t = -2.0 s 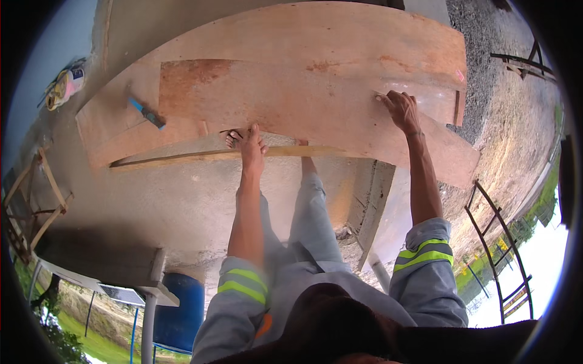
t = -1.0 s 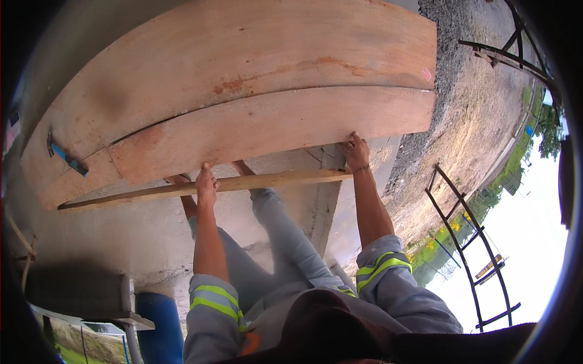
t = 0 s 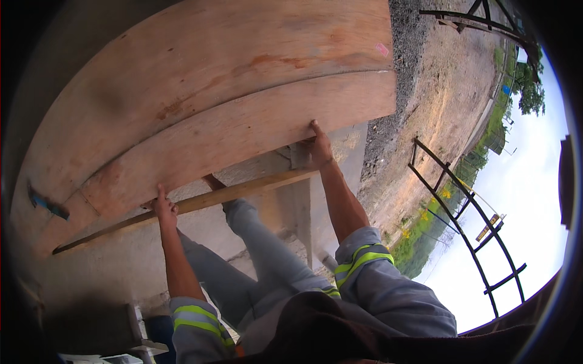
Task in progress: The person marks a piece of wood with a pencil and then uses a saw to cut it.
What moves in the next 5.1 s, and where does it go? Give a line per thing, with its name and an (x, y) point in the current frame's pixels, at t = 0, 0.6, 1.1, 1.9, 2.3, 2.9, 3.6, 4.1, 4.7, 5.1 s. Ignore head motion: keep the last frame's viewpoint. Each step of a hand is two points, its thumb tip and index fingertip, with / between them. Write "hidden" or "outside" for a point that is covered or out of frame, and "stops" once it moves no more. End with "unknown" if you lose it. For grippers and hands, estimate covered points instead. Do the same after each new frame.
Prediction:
narrow plywood board: (251, 126) (197, 142) (185, 144) (195, 145) (203, 138) (208, 140) (204, 143) (214, 138) (219, 137) (219, 135)
left hand: (159, 183)/(165, 194) (112, 198)/(103, 206) (108, 213)/(116, 214) (103, 194)/(92, 205) (131, 162)/(101, 166) (131, 164)/(102, 168) (155, 156)/(134, 157) (162, 147)/(144, 150) (202, 143)/(179, 118) (194, 149)/(180, 138)
right hand: (315, 119)/(309, 124) (328, 114)/(321, 121) (332, 114)/(327, 119) (337, 113)/(326, 123) (332, 121)/(322, 130) (329, 120)/(326, 134) (221, 129)/(230, 98) (198, 145)/(193, 118) (216, 144)/(214, 111) (224, 151)/(231, 124)

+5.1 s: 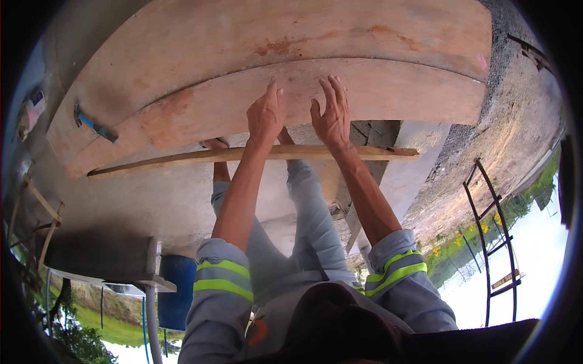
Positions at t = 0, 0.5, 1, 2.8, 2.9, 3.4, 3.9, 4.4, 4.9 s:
narrow plywood board: (314, 89) (314, 100) (315, 63) (306, 93) (303, 94) (264, 99) stops
left hand: (283, 97)/(269, 82) (236, 129)/(241, 143) (182, 78)/(190, 96) (246, 126)/(245, 141) (248, 124)/(250, 137) (159, 134)/(148, 143) (161, 125)/(149, 131) (165, 124)/(152, 128) (167, 117)/(156, 117)
right hand: (316, 107)/(330, 82) (355, 112)/(343, 110) (357, 100)/(345, 93) (378, 116)/(375, 111) (378, 115)/(373, 111) (378, 104)/(381, 100) (395, 115)/(405, 96) (403, 105)/(409, 101) (397, 103)/(399, 103)

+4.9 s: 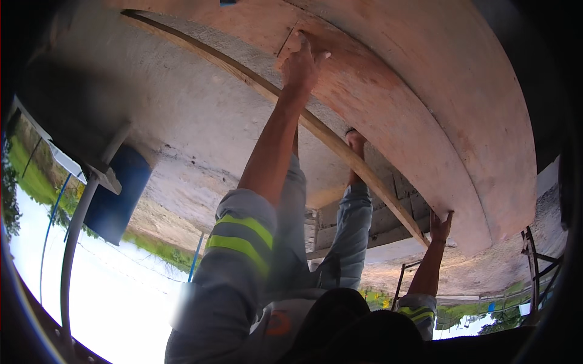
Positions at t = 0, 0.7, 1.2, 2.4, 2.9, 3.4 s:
narrow plywood board: (410, 136) (411, 144) (431, 170) (446, 171) (450, 169) (449, 161)
left hand: (326, 53)/(308, 36) (355, 54)/(327, 37) (432, 168)/(428, 137) (421, 133)/(415, 102) (424, 128)/(416, 98) (339, 190)/(333, 191)
right hand: (448, 211)/(445, 207) (447, 208)/(441, 204) (445, 201)/(434, 202) (470, 240)/(462, 239) (471, 239)/(462, 236) (417, 248)/(415, 248)

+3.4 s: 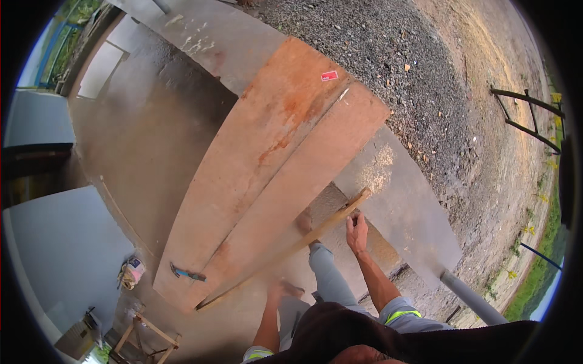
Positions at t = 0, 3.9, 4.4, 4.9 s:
left hand: (283, 278)/(283, 281) outside (167, 360)/(168, 359) (171, 337)/(170, 335)

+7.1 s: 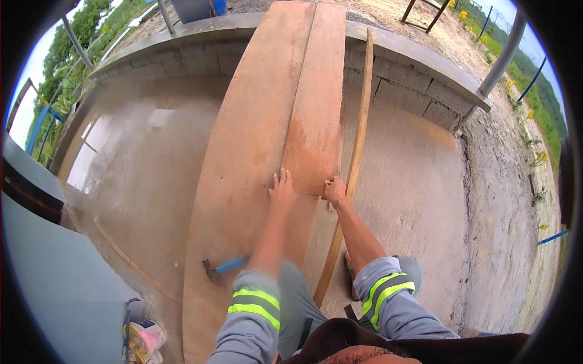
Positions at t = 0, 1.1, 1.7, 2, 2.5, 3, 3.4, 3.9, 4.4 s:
narrow plywood board: (317, 96) (314, 117) (315, 120) (315, 122) (315, 123) (313, 123) (314, 118) (318, 96) (317, 97)
left hand: (295, 194)/(286, 170) (275, 180)/(281, 166) (287, 185)/(284, 162) (289, 186)/(285, 163) (302, 192)/(288, 165) (318, 210)/(317, 207) (310, 205)/(309, 187) (303, 203)/(284, 182) (297, 204)/(281, 183)

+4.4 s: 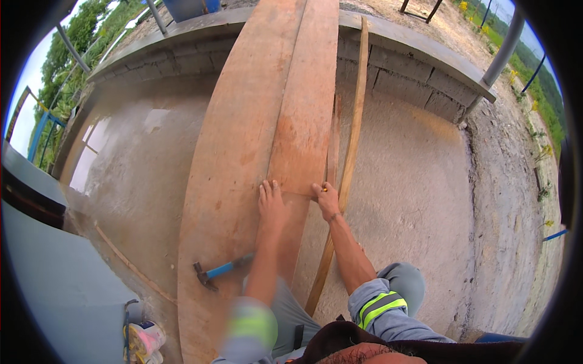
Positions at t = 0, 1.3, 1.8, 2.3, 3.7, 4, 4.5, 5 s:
narrow plywood board: (309, 89) (483, 180) (411, 122) (345, 88) (312, 88) (314, 90) (306, 101) (306, 116)
yellow pencil: (324, 189) hidden hidden (389, 194) (346, 114) (351, 118) (344, 126) (341, 133)
left hand: (290, 203)/(273, 181) (444, 91)/(419, 52) unknown

